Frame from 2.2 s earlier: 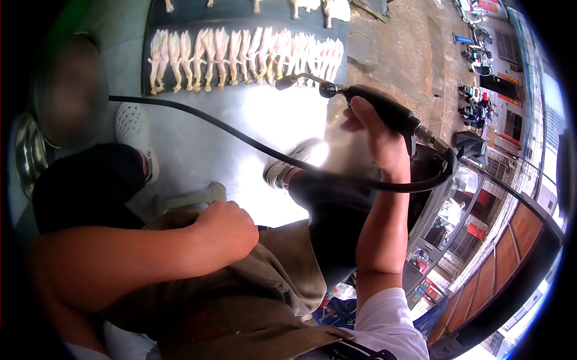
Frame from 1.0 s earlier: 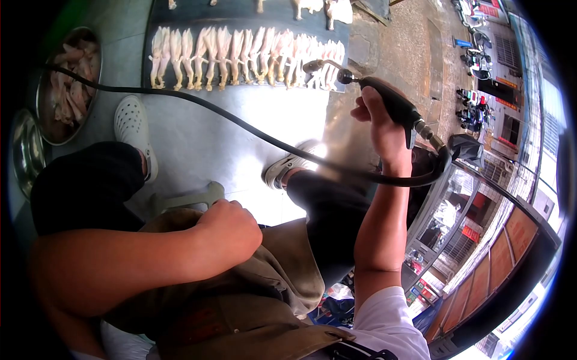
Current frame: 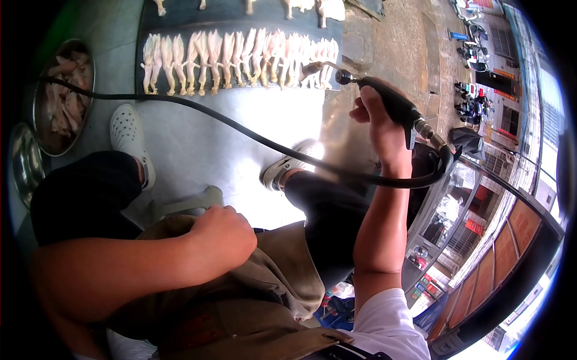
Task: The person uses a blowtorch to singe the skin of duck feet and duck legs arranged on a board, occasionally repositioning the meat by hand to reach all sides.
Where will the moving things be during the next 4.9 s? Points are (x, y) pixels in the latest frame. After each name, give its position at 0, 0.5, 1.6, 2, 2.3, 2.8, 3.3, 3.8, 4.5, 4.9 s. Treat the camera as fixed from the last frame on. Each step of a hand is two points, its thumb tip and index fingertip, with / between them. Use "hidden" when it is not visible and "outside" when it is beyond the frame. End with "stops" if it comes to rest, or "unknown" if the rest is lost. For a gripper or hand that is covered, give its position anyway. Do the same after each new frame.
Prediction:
black gas blowtorch with hose: (388, 97) (390, 103) (411, 123) (417, 122) (418, 121) (417, 118) (413, 115) (410, 131) (419, 161) (414, 149)
slender raw duck piece: (277, 57) (277, 57) (277, 57) (277, 57) (277, 57) (277, 57) (277, 57) (277, 57) (312, 61) (314, 58)
left hand: (231, 244)/(229, 243) (233, 245)/(231, 244) (254, 228)/(250, 227) (253, 230)/(249, 229) (252, 231)/(248, 230) (252, 230)/(248, 229) (250, 230)/(247, 229) (274, 187)/(267, 185) (305, 62)/(309, 65) (306, 66)/(310, 63)
right hand: (366, 90)/(365, 82) (370, 96)/(368, 87) (397, 113)/(391, 108) (401, 108)/(392, 108) (403, 107)/(393, 107) (402, 104)/(394, 105) (399, 103)/(391, 101) (398, 121)/(392, 114) (412, 152)/(409, 145) (408, 135)/(401, 132)

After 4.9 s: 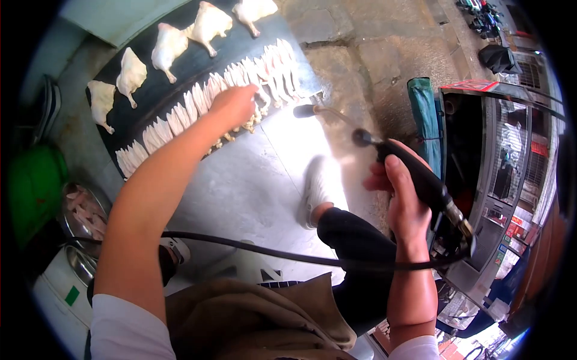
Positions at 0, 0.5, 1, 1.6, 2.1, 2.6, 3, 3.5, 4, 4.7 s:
black gas blowtorch with hose: (413, 171) (398, 163) (395, 158) (386, 158) (376, 159) (255, 30) (216, 26) (220, 66) (233, 127) (275, 142)
small lighter: hidden (219, 280) (245, 298) (247, 292) (251, 294) hidden hidden hidden hidden hidden
slender raw duck piece: (256, 84) hidden hidden hidden hidden hidden hidden (204, 117) stops
left hand: (248, 102)/(254, 94) (231, 291)/(216, 287) (244, 305)/(235, 301) (237, 301)/(234, 297) (235, 300)/(237, 298) (240, 311)/(239, 305) (225, 312)/(224, 307) (229, 308)/(234, 303) (228, 310)/(233, 311) (227, 312)/(230, 311)
right hand: (392, 157)/(388, 145) (373, 154)/(360, 154) (370, 148)/(359, 144) (358, 151)/(348, 147) (348, 153)/(342, 149) (220, 60)/(242, 68) (201, 53)/(212, 71) (197, 85)/(213, 105) (200, 139)/(229, 145) (234, 148)/(249, 130)

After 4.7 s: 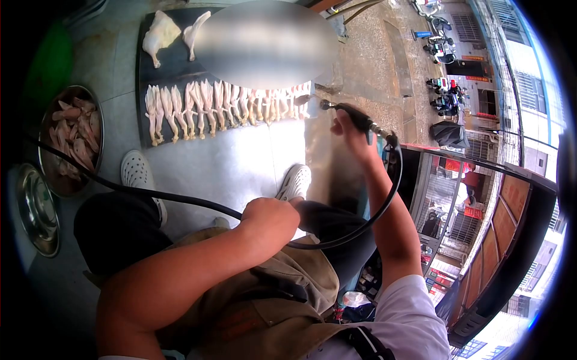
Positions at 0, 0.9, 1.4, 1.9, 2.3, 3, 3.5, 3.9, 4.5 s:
black gas blowtorch with hose: (355, 116) (360, 104) (357, 105) (354, 103) (354, 106) (359, 107) (342, 103) (339, 100) (350, 98)
left hand: (279, 226)/(276, 229) (290, 214)/(281, 222) (288, 215)/(280, 221) (280, 222)/(277, 227) stops
right hand: (342, 111)/(337, 110) (347, 101)/(344, 110) (342, 102)/(339, 108) (337, 101)/(335, 108) (339, 103)/(336, 111) (343, 104)/(342, 110) (327, 103)/(328, 109) (324, 102)/(328, 107) (332, 98)/(333, 102)

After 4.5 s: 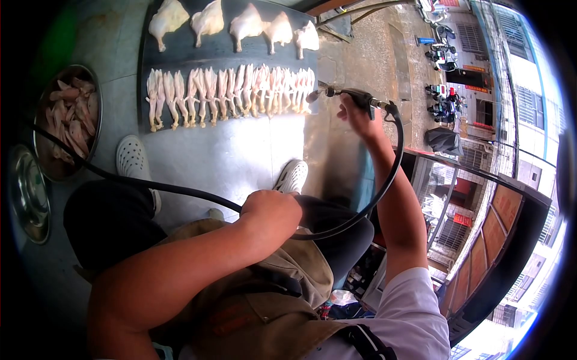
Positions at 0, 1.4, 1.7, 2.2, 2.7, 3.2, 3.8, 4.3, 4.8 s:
black gas blowtorch with hose: (359, 97) (370, 124) (373, 130) (369, 133) (367, 133) (366, 124) (366, 122) (368, 118) (373, 123)
right hand: (341, 95)/(341, 100) (357, 120)/(352, 125) (362, 126)/(358, 124) (358, 128)/(355, 124) (355, 128)/(354, 122) (355, 119)/(354, 114) (354, 116)/(353, 111) (356, 113)/(354, 108) (359, 119)/(357, 116)

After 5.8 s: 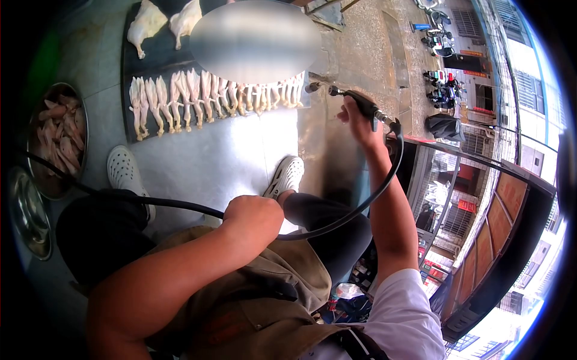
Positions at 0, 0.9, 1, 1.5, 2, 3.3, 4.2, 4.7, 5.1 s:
black gas blowtorch with hose: (362, 103) (355, 64) (354, 64) (352, 66) (349, 61) (340, 77) (348, 92) (329, 117) (318, 128)
left hand: (264, 221)/(261, 224) (279, 203)/(277, 202) (280, 203)/(278, 201) (279, 204)/(276, 200) (279, 204)/(277, 201) (267, 223)/(266, 227) (260, 236)/(259, 238) (253, 254)/(255, 249) (254, 258)/(251, 255)
right hand: (346, 99)/(346, 96) (340, 66)/(338, 75) (337, 67)/(335, 76) (335, 67)/(334, 76) (334, 65)/(332, 74) (321, 76)/(315, 83) (326, 89)/(323, 95) (307, 114)/(302, 123) (296, 128)/(291, 136)

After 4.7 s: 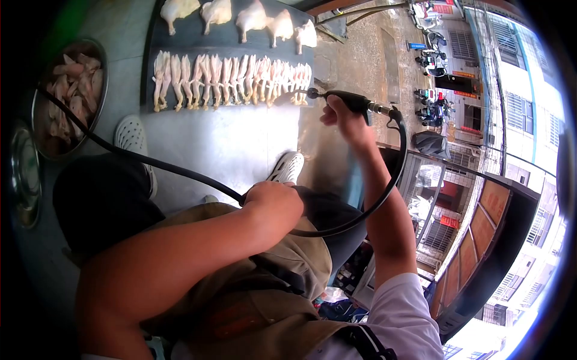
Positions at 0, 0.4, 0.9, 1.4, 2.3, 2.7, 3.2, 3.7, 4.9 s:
black gas blowtorch with hose: (348, 101) (340, 108) (332, 100) (329, 100) (342, 72) (328, 58) (324, 72) (307, 62) (285, 68)
left hand: (276, 215)/(276, 212) (276, 219)/(272, 218) (276, 222)/(271, 224) (276, 221)/(272, 221) (272, 224)/(270, 223) (280, 219)/(278, 216) (276, 224)/(280, 218) (275, 228)/(280, 221) (266, 233)/(276, 222)
right hand: (332, 97)/(325, 105) (324, 105)/(316, 114) (314, 96)/(308, 102) (311, 96)/(305, 102) (319, 68)/(313, 74) (305, 59)/(302, 68) (300, 73)/(297, 83) (279, 65)/(277, 77) (254, 71)/(253, 82)

